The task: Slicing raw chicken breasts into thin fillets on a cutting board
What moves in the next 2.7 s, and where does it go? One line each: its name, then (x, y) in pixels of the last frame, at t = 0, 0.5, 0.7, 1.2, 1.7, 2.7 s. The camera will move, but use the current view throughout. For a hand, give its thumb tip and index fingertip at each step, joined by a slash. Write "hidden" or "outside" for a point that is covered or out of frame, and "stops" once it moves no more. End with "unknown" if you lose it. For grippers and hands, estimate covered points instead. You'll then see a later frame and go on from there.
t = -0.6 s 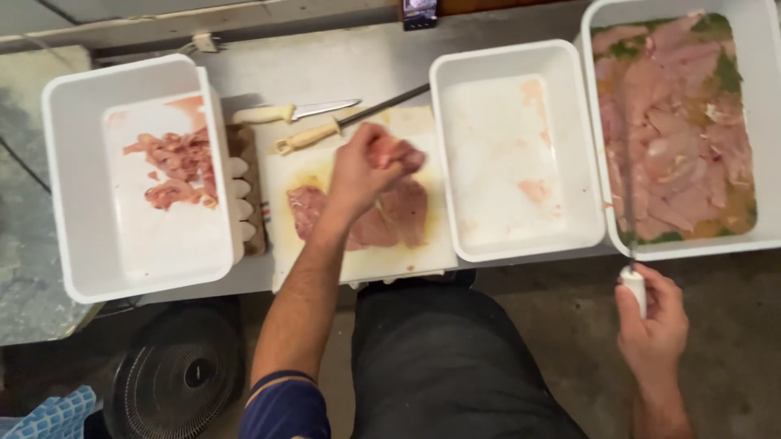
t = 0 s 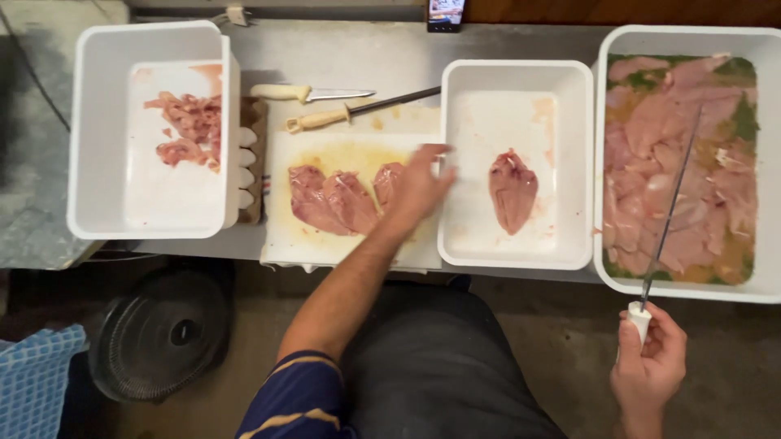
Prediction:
large white-handled knife: (666, 226) (627, 207) (645, 208) (624, 198) (624, 202) (367, 202)
raw chicken breast: (389, 187) (403, 213) (450, 203) (488, 197) stops
raw chicken breast: (351, 201) (351, 201) (351, 201) (359, 211) (416, 213) (473, 218)
raw chicken breast: (312, 200) (312, 200) (312, 200) (312, 200) (312, 200) (326, 214)
left hand: (453, 168)/(450, 150) (420, 203)/(405, 191) (445, 197)/(450, 179) (355, 188)/(346, 183) (412, 198)/(425, 182) (317, 212)/(311, 197)
right hand: (630, 321)/(652, 307) (611, 303)/(628, 286) (616, 305)/(636, 289) (601, 299)/(619, 284) (599, 309)/(617, 291) (398, 259)/(396, 236)

